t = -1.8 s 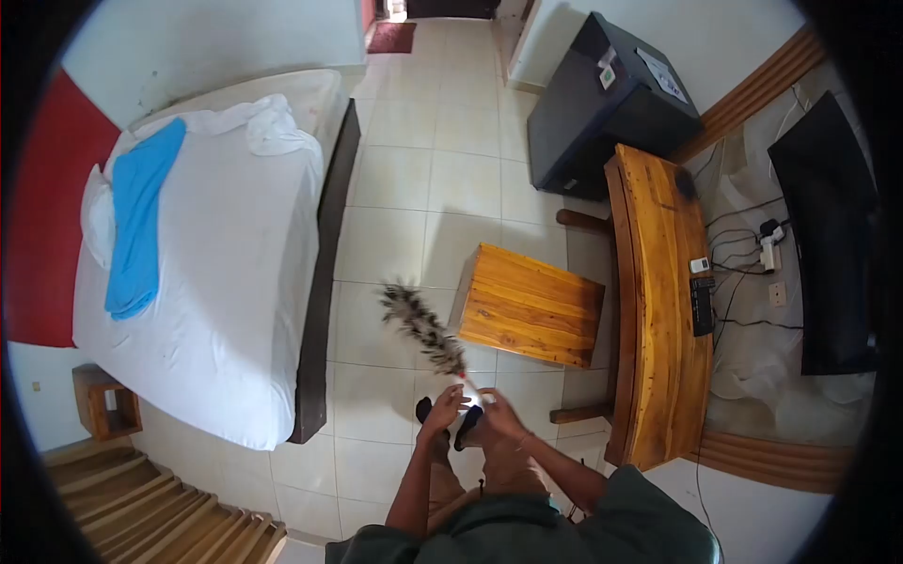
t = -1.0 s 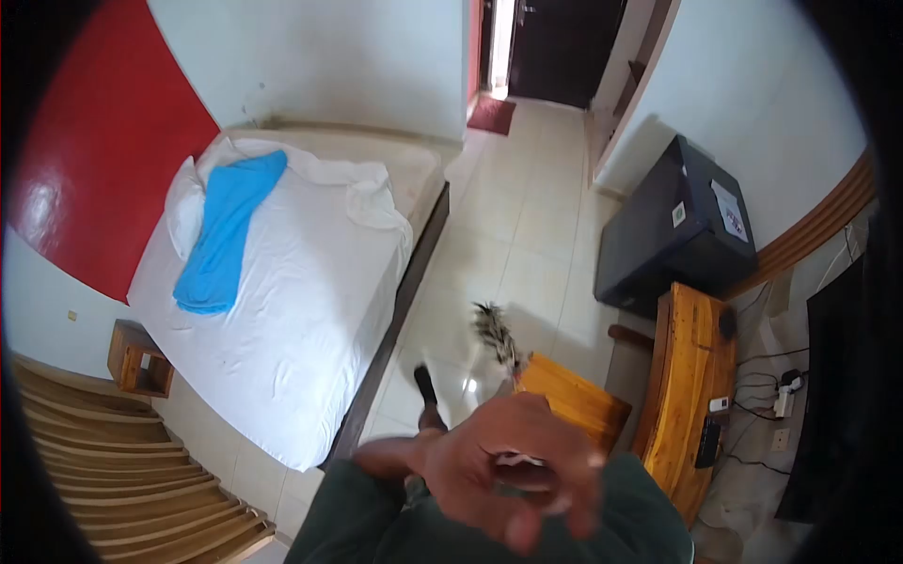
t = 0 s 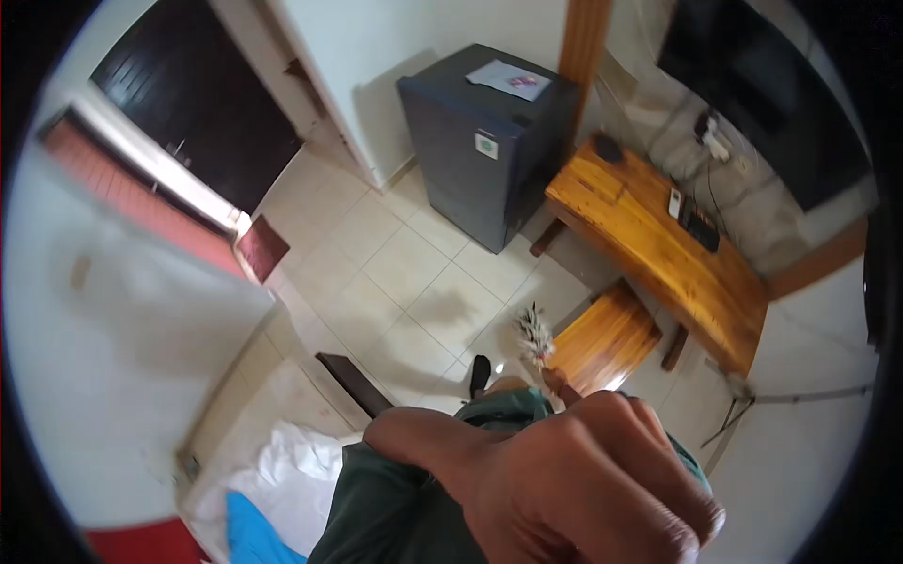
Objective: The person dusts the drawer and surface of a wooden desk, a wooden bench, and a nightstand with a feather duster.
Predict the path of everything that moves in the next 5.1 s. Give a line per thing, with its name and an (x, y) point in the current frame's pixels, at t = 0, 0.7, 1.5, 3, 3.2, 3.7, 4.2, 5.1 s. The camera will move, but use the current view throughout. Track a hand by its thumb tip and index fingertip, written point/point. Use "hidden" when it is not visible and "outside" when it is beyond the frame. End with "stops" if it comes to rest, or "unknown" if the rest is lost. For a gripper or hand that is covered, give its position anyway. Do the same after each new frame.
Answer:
feather duster: (536, 338) (544, 332) (558, 318) (575, 292) (594, 283) (570, 308) (540, 328) (543, 335)
left hand: outside (535, 239)/(533, 241) (583, 205)/(589, 198) (577, 223)/(580, 213) stops
right hand: (541, 368)/(544, 383) (525, 362)/(520, 367) (533, 347)/(535, 347) (563, 312)/(569, 309) (577, 311)/(582, 307) (571, 333)/(573, 335) (533, 350)/(532, 352) (511, 362)/(505, 366)

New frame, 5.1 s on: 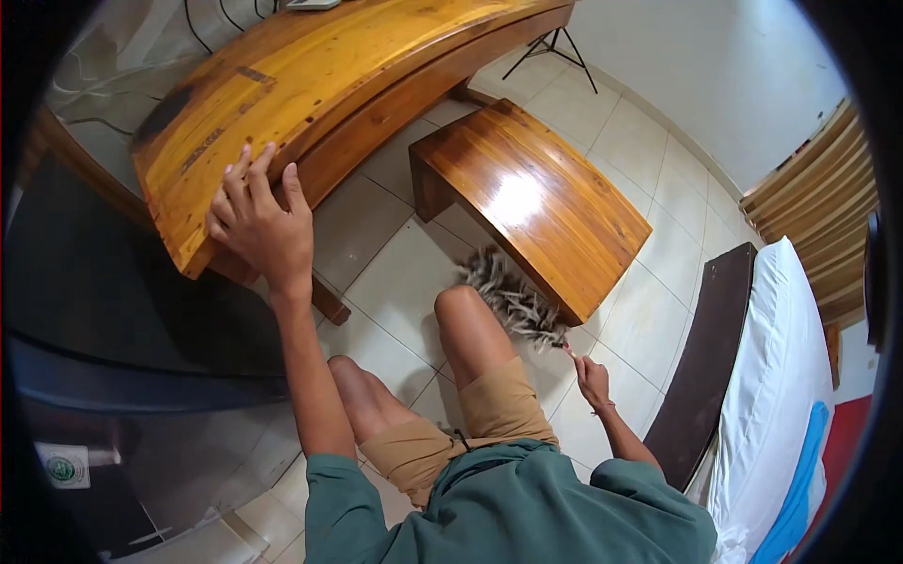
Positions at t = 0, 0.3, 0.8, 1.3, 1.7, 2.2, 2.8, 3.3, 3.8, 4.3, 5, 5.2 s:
feather duster: (518, 303) (517, 211) (528, 172) (565, 154) (433, 160) (417, 98) (383, 146) (506, 67) (326, 311) (720, 251) (790, 453) (835, 291)
left hand: (292, 165)/(271, 149) (293, 168)/(275, 148) (294, 172)/(270, 145) (270, 188)/(270, 144) (234, 189)/(238, 144) (146, 181)/(194, 125) (214, 158)/(223, 127) (260, 151)/(243, 148) (311, 158)/(266, 120) outside (740, 391)/(721, 391) (822, 268)/(810, 270)
right hand: (580, 361)/(583, 369) (565, 302)/(566, 299) (571, 237)/(572, 230) (493, 251)/(487, 251) (350, 268)/(344, 260) (367, 203)/(363, 212) (361, 272)/(354, 261) (475, 96)/(470, 114) (358, 439)/(364, 436) (773, 392)/(752, 399) (792, 486)/(776, 510) (841, 380)/(834, 389)

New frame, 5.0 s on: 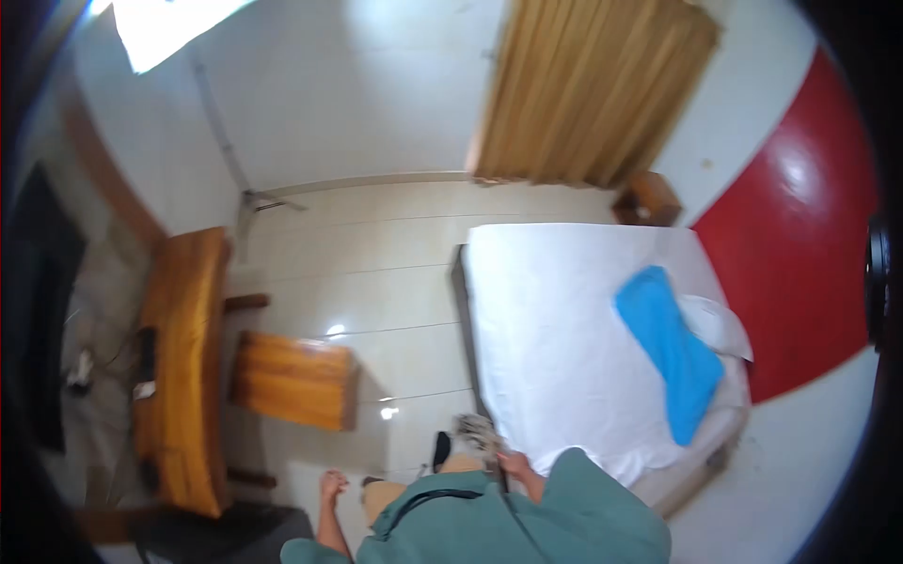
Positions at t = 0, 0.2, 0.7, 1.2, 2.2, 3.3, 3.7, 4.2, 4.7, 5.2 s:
feather duster: (480, 437) (446, 332) (488, 289) (509, 252) (521, 185) (615, 180) (623, 191) (672, 186) (663, 168) (668, 172)
left hand: (337, 471)/(339, 470) (359, 397)/(360, 396) (363, 337)/(358, 347) (424, 225)/(421, 229) (474, 140)/(472, 144) (561, 144)/(560, 146) (609, 149)/(607, 152) (625, 155)/(622, 157) (632, 157)/(627, 158) (644, 151)/(642, 152)
right hand: (497, 454)/(507, 466) (485, 385)/(490, 387) (501, 348)/(505, 354) (485, 288)/(495, 287) (505, 190)/(499, 199) (610, 184)/(607, 190) (618, 192)/(617, 193) (663, 190)/(661, 193) (671, 179)/(670, 182) (672, 179)/(671, 184)

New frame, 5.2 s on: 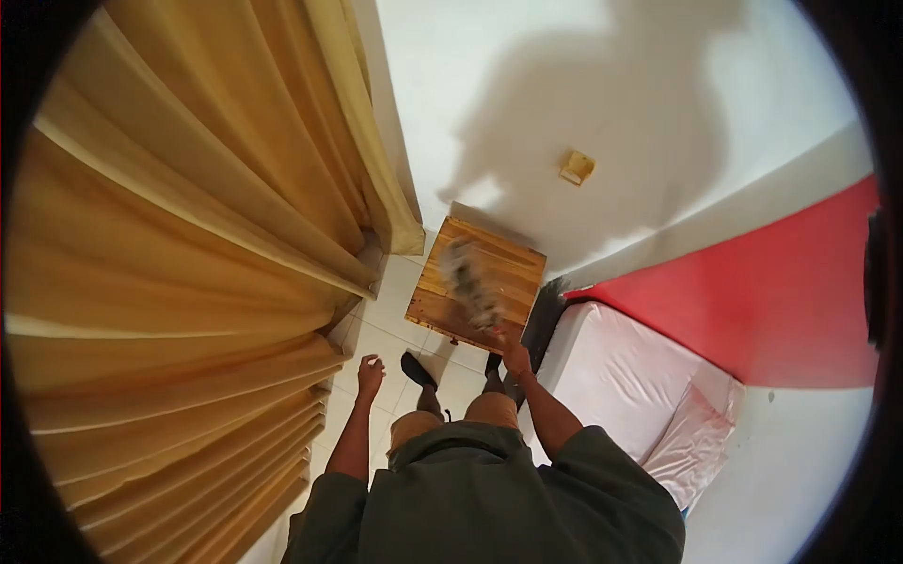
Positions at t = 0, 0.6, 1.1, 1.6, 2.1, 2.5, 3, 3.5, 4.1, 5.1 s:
feather duster: (473, 292) (486, 290) (486, 232) (449, 304) (471, 260) (472, 279) (465, 292) (497, 256) (474, 288) (475, 310)
left hand: (382, 361)/(379, 357) (436, 370)/(433, 371) (452, 378)/(450, 380) (445, 396)/(438, 398) (444, 391)/(438, 392) (443, 387)/(442, 388) (451, 388)/(451, 389) (439, 386)/(439, 387) (446, 373)/(444, 377) (441, 373)/(440, 376)
right hand: (502, 343)/(505, 341) (539, 313)/(539, 313) (519, 274)/(521, 278) (511, 283)/(513, 282) (519, 297)/(520, 296) (531, 303)/(531, 299) (525, 298)/(530, 297) (527, 298)/(529, 298) (536, 300)/(535, 298) (537, 314)/(540, 318)

